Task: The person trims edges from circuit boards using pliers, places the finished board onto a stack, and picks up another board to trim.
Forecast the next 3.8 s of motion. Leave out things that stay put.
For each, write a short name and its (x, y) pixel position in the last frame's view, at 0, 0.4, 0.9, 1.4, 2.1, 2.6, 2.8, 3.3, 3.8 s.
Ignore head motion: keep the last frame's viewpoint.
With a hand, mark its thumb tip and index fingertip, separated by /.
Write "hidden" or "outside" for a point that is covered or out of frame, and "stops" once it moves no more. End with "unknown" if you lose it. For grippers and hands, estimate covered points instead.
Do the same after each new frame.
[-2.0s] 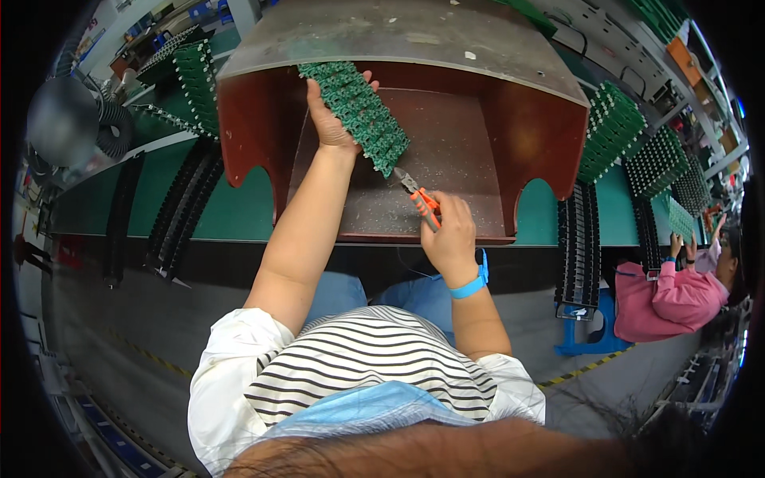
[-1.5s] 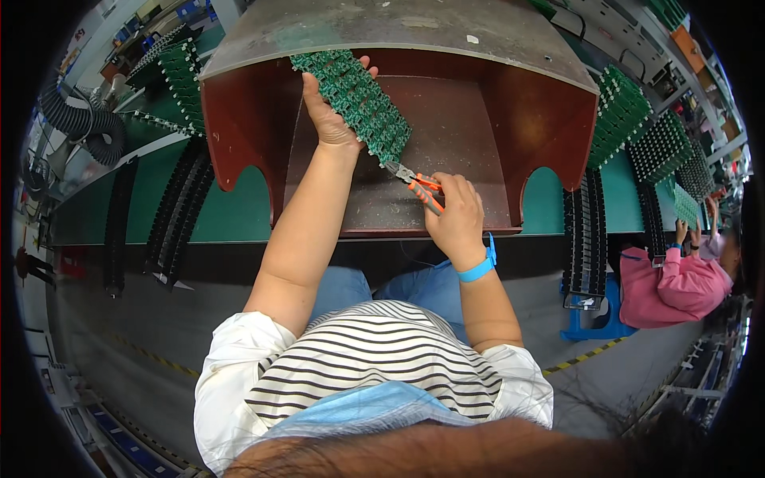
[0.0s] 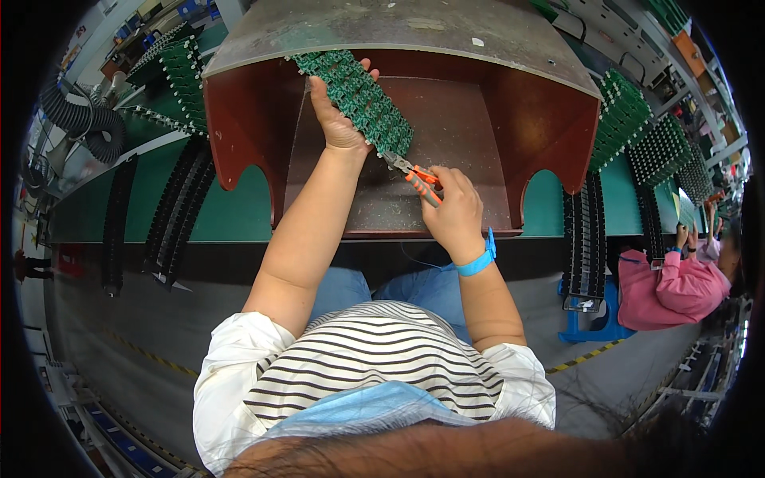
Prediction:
green circuit board panel: (360, 102) (360, 100) (363, 100) (366, 101) (373, 101) (375, 102) (372, 104) (384, 112) (380, 109)
orange-handled cutting pliers: (416, 177) (414, 178) (416, 172) (415, 172) (412, 165) (424, 168) (426, 163) (408, 187) (417, 172)
left hand: (306, 80)/(343, 56) (310, 81)/(344, 57) (317, 82)/(349, 58) (324, 83)/(355, 61) (337, 88)/(365, 65) (331, 83)/(369, 67) (324, 87)/(370, 68) (314, 81)/(367, 65) (309, 84)/(366, 61)

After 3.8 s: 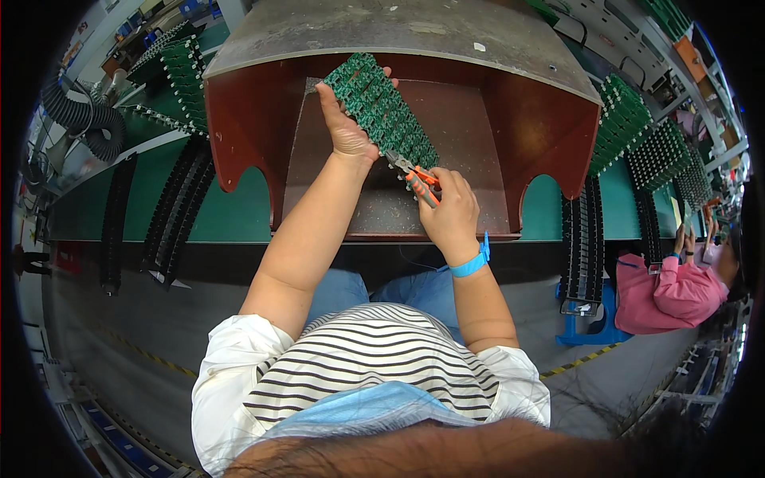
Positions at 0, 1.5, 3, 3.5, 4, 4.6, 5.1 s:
orange-handled cutting pliers: (416, 176) (411, 168) (402, 147) (406, 145) (396, 134) (405, 127) (394, 122)
left hand: (310, 86)/(367, 64) (316, 86)/(368, 65) (326, 92)/(379, 66) (328, 93)/(379, 67) (326, 96)/(381, 66) (319, 101)/(378, 66) (322, 100)/(385, 67)
right hand: (426, 192)/(433, 173) (422, 185)/(425, 164) (415, 164)/(417, 143) (416, 164)/(419, 143) (411, 150)/(414, 130) (415, 150)/(417, 128) (406, 140)/(410, 117)

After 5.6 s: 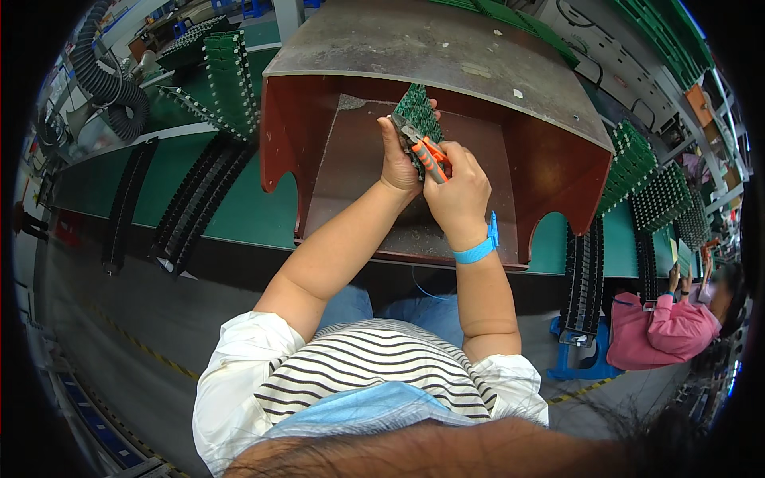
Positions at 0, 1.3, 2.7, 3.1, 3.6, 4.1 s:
green circuit board panel: (418, 124) (418, 140) (396, 130) (395, 129) (394, 129) (400, 131)
orange-handled cutting pliers: (423, 147) (458, 214) (434, 217) (438, 215) (435, 214) (446, 207)
left hand: (370, 119)/(425, 97) (366, 95)/(428, 95) (351, 99)/(390, 84) (350, 99)/(389, 84) (349, 100)/(387, 85) (359, 102)/(393, 88)
right hand: (437, 169)/(441, 149) (457, 224)/(468, 206) (441, 236)/(447, 218) (447, 231)/(454, 213) (443, 232)/(450, 214) (447, 226)/(454, 205)

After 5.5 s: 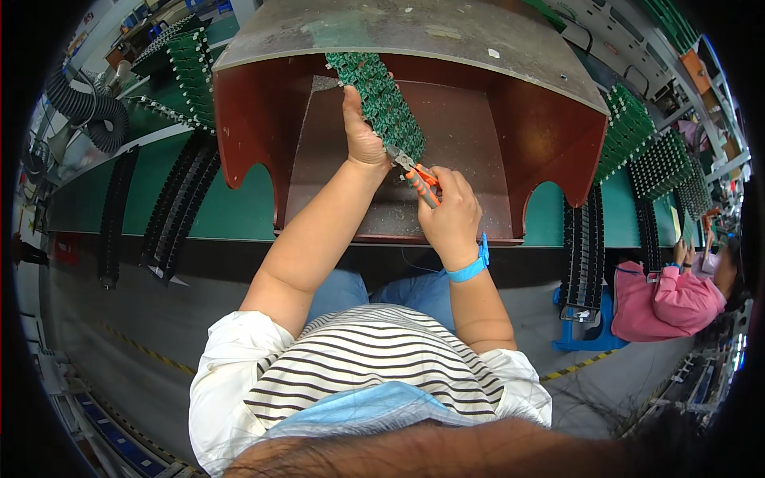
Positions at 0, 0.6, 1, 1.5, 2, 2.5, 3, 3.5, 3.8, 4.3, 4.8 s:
green circuit board panel: (381, 105) (385, 105) (384, 105) (385, 105) (386, 104) (388, 104) (389, 126) stops
orange-handled cutting pliers: (417, 174) (417, 167) (421, 170) (420, 167) (418, 168) (435, 170) (437, 187) (436, 182) (432, 186) (430, 181) (433, 179)
right hand: (429, 191)/(433, 172) (430, 182)/(431, 162) (430, 188)/(431, 166) (430, 186)/(434, 165) (428, 188)/(432, 168) (437, 182)/(441, 167) (441, 198)/(446, 180) (441, 203)/(446, 181) (440, 202)/(444, 180) stops

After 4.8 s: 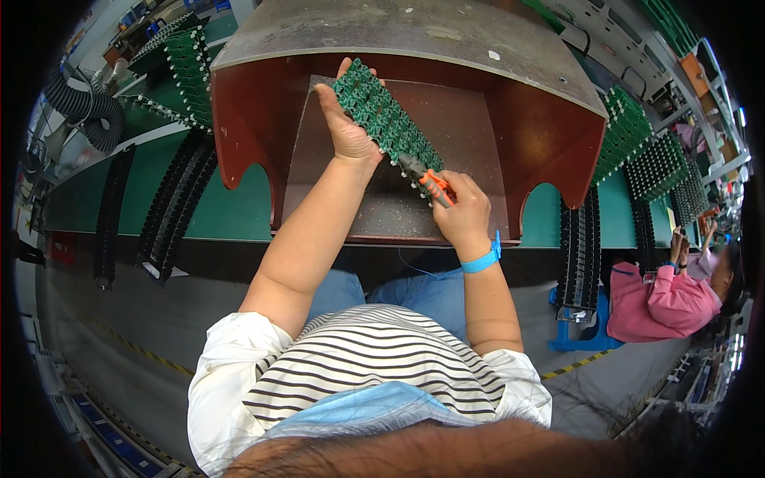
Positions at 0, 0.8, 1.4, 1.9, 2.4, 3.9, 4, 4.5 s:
green circuit board panel: (385, 121) (385, 118) (387, 114) (385, 116) hidden (381, 106) stops
orange-handled cutting pliers: (430, 179) (417, 175) (414, 166) (415, 165) (408, 155) (408, 134) (401, 128) (393, 128)
right hand: (440, 198)/(440, 175) (431, 193)/(430, 174) (427, 184)/(428, 161) (428, 186)/(429, 163) (420, 172)/(422, 149) (412, 159)/(415, 134) (412, 151)/(416, 127) (411, 150)/(411, 125)

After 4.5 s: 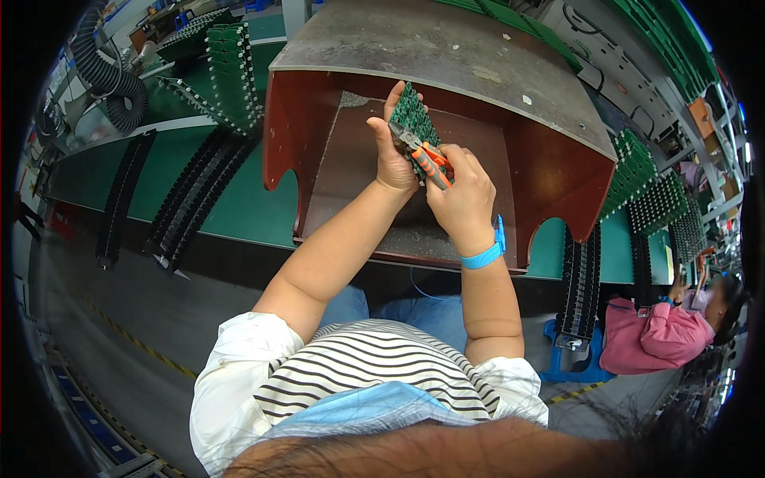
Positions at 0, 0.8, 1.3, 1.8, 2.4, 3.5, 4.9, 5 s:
green circuit board panel: (415, 128) (418, 148) (543, 285) (665, 245) (631, 210) (624, 191) stops
orange-handled cutting pliers: (424, 154) (485, 214) (482, 218) (479, 224) (479, 224) (479, 224) (470, 211) (469, 210)
green circuit board panel: (200, 103) (200, 103) (200, 103) (200, 103) (200, 103) (200, 103) (132, 232) (226, 243)
left hand: (361, 123)/(403, 85) (323, 102)/(370, 90) (440, 136)/(475, 169) (422, 134)/(447, 154) (416, 135)/(444, 156) (429, 139)/(451, 158) (88, 301)/(118, 147) (131, 274)/(237, 156)
right hand: (438, 177)/(441, 153) (478, 222)/(496, 207) (533, 261)/(542, 253) (666, 251)/(659, 247) (634, 209)/(625, 206) (625, 197)/(635, 196) (460, 228)/(480, 222) (456, 223)/(480, 218)

